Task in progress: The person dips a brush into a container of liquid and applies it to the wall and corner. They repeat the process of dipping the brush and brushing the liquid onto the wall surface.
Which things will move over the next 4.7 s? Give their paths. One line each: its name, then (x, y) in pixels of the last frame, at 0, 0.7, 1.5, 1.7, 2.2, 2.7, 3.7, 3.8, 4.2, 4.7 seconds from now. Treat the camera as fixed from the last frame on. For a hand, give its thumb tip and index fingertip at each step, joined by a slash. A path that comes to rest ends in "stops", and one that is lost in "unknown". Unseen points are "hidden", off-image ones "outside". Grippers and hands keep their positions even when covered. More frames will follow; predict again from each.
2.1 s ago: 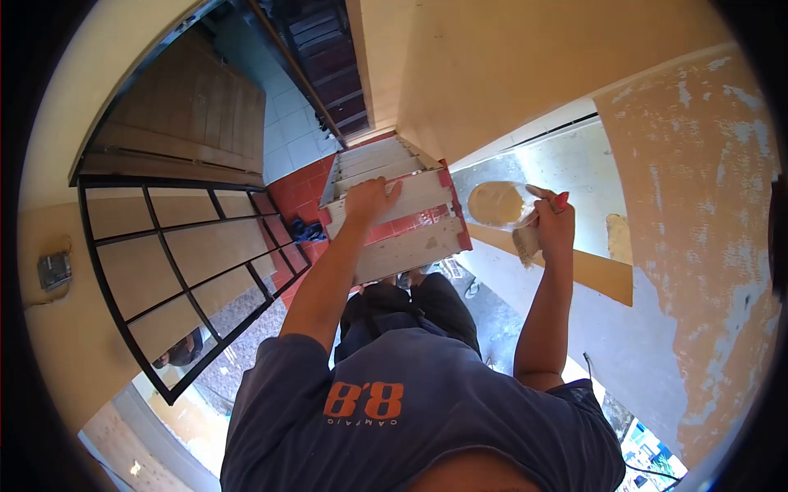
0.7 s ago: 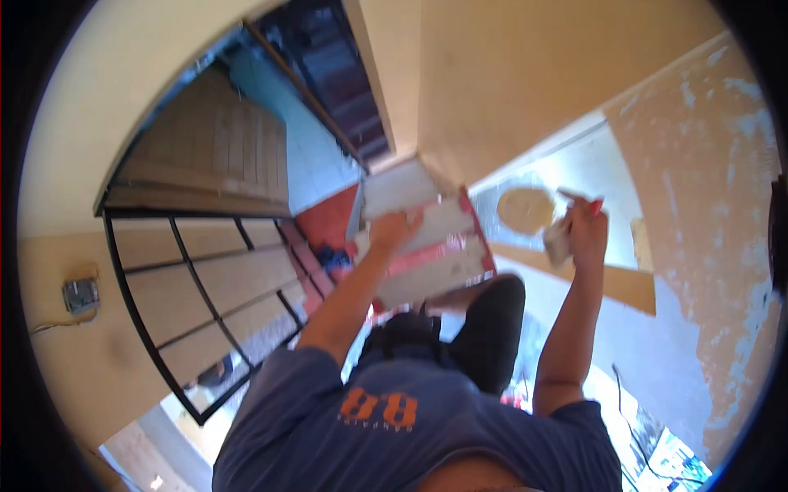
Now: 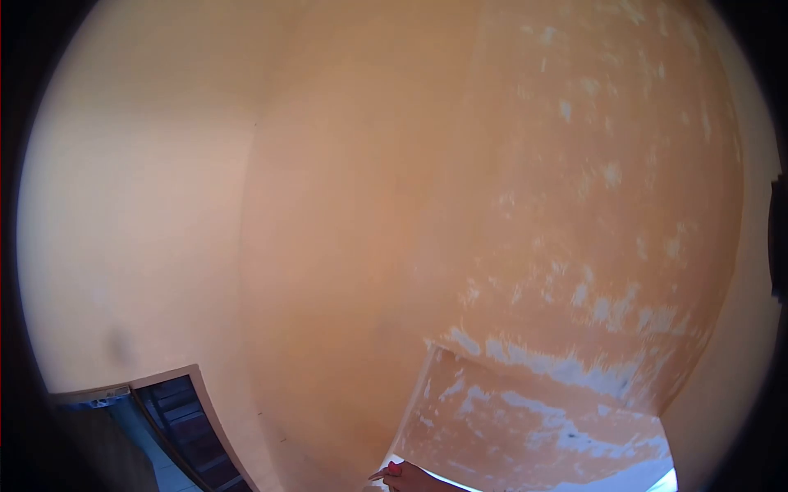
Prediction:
clear plastic paint container: outside (384, 475) (390, 473) (387, 473) (384, 473) (381, 470) (400, 480) (399, 477) (378, 482) (349, 475)
paintbrush with red-tipped handle: (393, 471) (408, 446) (409, 448) (409, 447) (404, 447) (408, 446) (442, 443) (441, 445) (447, 436) (497, 419)
left hand: (311, 451)/(299, 447) outside outside outside outside (332, 488)/(334, 491) (368, 481)/(409, 485) (372, 468)/(407, 472) (345, 456)/(386, 463) (314, 453)/(362, 458)
right hand: (380, 481)/(379, 484) (397, 449)/(383, 449) (398, 446)/(384, 446) (396, 446)/(384, 446) (395, 446)/(382, 449) (395, 444)/(380, 446) (425, 445)/(405, 448) (422, 446)/(403, 448) (419, 435)/(409, 420) (484, 387)/(464, 408)

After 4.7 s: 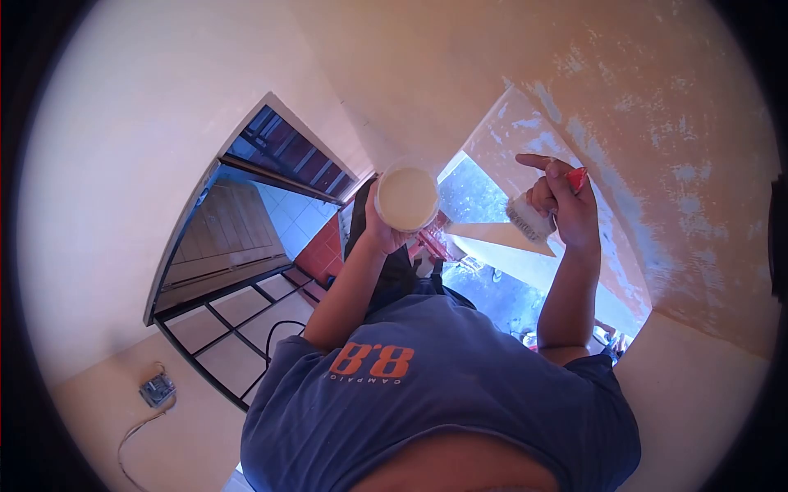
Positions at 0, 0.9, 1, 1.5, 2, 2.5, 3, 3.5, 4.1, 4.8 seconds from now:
clear plastic paint container: (408, 200) (473, 187) (478, 188) (550, 224) (606, 237) (523, 203) (456, 178) (436, 187) (423, 204) (413, 210)
paintbrush with red-tipped handle: (545, 207) (542, 218) (559, 221) (629, 259) (665, 337) (645, 307) (567, 204) (569, 214) (485, 210) (438, 209)
left hand: (378, 178)/(421, 181) (430, 160)/(476, 160) (424, 161)/(447, 132) (519, 271)/(557, 115) (569, 284)/(638, 153) (500, 244)/(542, 146) (454, 222)/(455, 130) (439, 227)/(424, 148) (424, 238)/(419, 165) (415, 244)/(407, 173)
right hand: (549, 165)/(523, 174) (506, 221)/(526, 216) (517, 222)/(538, 215) (587, 255)/(606, 254) (695, 331)/(685, 290) (696, 348)/(676, 311) (625, 248)/(603, 204) (642, 276)/(629, 219) (496, 229)/(501, 205) (438, 220)/(443, 206)

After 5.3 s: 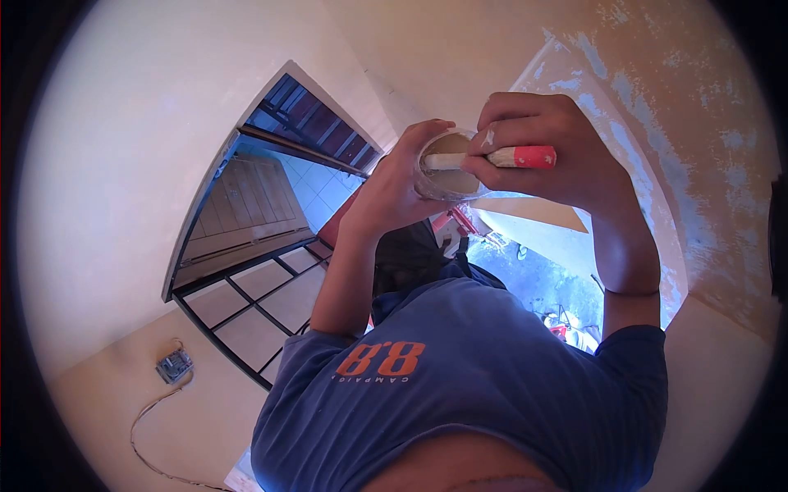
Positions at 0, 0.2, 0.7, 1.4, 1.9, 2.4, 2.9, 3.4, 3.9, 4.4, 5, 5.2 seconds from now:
clear plastic paint container: (452, 166) (451, 164) (443, 155) (446, 160) (442, 159) (436, 159) (426, 166) (430, 166) (429, 151) (439, 144) (414, 130) (422, 118)
paintbrush with red-tipped handle: (480, 161) (486, 155) (500, 128) (492, 120) (481, 139) (466, 141) (450, 158) (473, 146) (491, 103) (550, 64) (510, 73) (528, 70)
left hand: (458, 205)/(446, 125) (458, 202)/(443, 122) (452, 196)/(426, 112) (451, 202)/(422, 110) (456, 201)/(432, 114) (451, 201)/(429, 116) (445, 206)/(420, 121) (444, 206)/(405, 123) (447, 198)/(391, 104) (464, 197)/(398, 93) (447, 177)/(362, 79) (453, 167)/(376, 71)
right hand: (482, 168)/(488, 156) (486, 163)/(491, 148) (496, 127)/(503, 117) (485, 106)/(497, 103) (477, 149)/(490, 142) (470, 156)/(472, 137) (453, 171)/(458, 153) (468, 154)/(470, 139) (510, 72)/(521, 73) (646, 20)/(626, 23) (587, 42)/(575, 52) (597, 43)/(587, 56)

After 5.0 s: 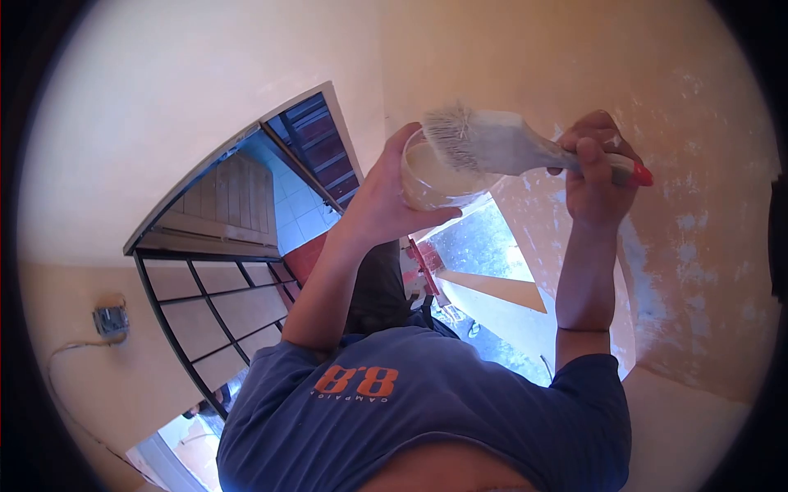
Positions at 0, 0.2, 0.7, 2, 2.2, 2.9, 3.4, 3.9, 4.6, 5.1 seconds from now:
clear plastic paint container: (443, 172) (452, 166) (460, 173) (476, 209) (474, 209) (454, 207) (444, 208) (446, 211) (461, 214) (454, 205)
paintbrush with red-tipped handle: (529, 149) (541, 150) (544, 167) (519, 217) (512, 216) (488, 217) (478, 219) (476, 219) (503, 234) (492, 222)
left hand: (455, 217)/(421, 121) (461, 211)/(432, 119) (469, 213)/(452, 123) (473, 229)/(482, 180) (466, 230)/(480, 185) (445, 227)/(463, 186) (433, 228)/(456, 187) (434, 229)/(456, 190) (452, 229)/(472, 185) (449, 222)/(467, 181)
right hand: (583, 139)/(574, 144) (590, 141)/(582, 149) (597, 167)/(587, 165) (533, 220)/(533, 217) (529, 219)/(529, 218) (505, 220)/(503, 220) (497, 227)/(493, 225) (495, 224)/(493, 224) (504, 231)/(502, 233) (491, 222)/(492, 218)

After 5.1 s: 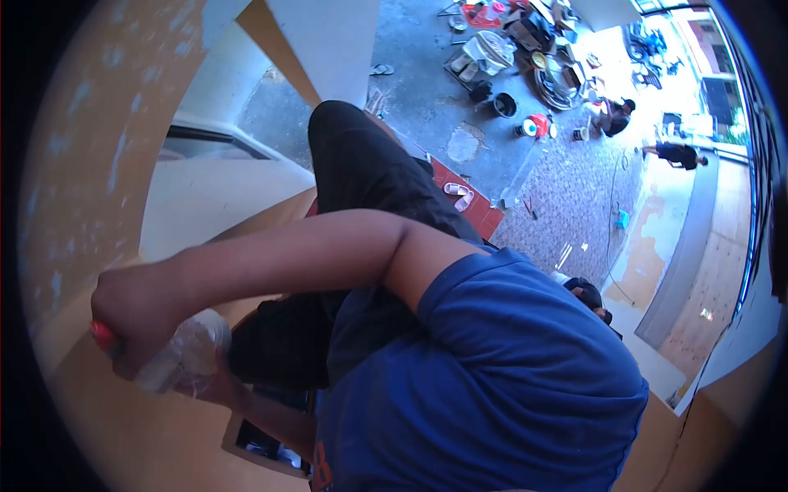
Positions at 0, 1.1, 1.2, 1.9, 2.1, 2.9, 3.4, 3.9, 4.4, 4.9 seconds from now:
clear plastic paint container: (191, 351) (61, 322) (56, 322) hidden hidden hidden hidden hidden hidden hidden
left hand: (214, 341)/(156, 361) (87, 339)/(46, 312) (84, 336)/(43, 321) unknown

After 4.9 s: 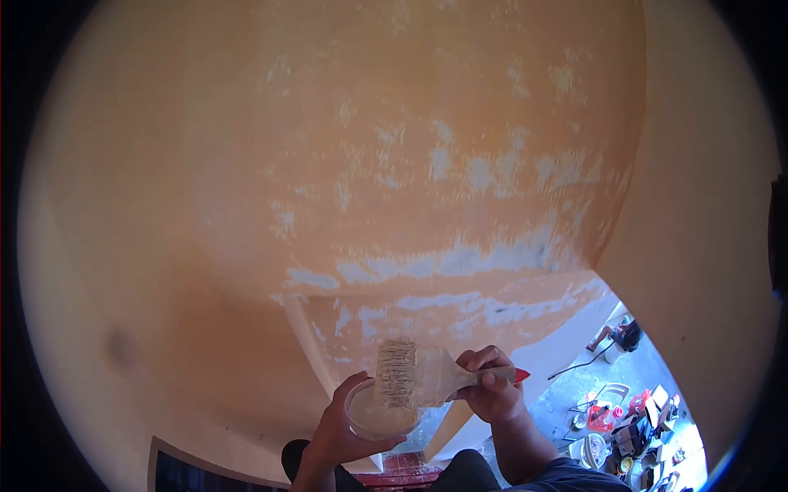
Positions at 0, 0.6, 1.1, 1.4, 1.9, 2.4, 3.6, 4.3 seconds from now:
clear plastic paint container: (378, 412) (374, 427) (367, 410) (337, 436) (318, 444) (320, 441) (361, 434) (375, 443)
paintbrush with red-tipped handle: (446, 376) (451, 382) (445, 367) (419, 367) (397, 384) (387, 407) (657, 33) hidden
left hand: (400, 441)/(370, 382) (401, 457)/(356, 387) (392, 440)/(340, 368) (365, 473)/(300, 397) (355, 475)/(276, 397) (352, 469)/(277, 381) (392, 460)/(319, 372) (404, 478)/(332, 379)
right hand: (490, 377)/(473, 367) (500, 389)/(477, 374) (490, 384)/(488, 360) (489, 392)/(476, 368) (473, 395)/(456, 378) (448, 419)/(437, 397) (728, 90)/(683, 69) unknown

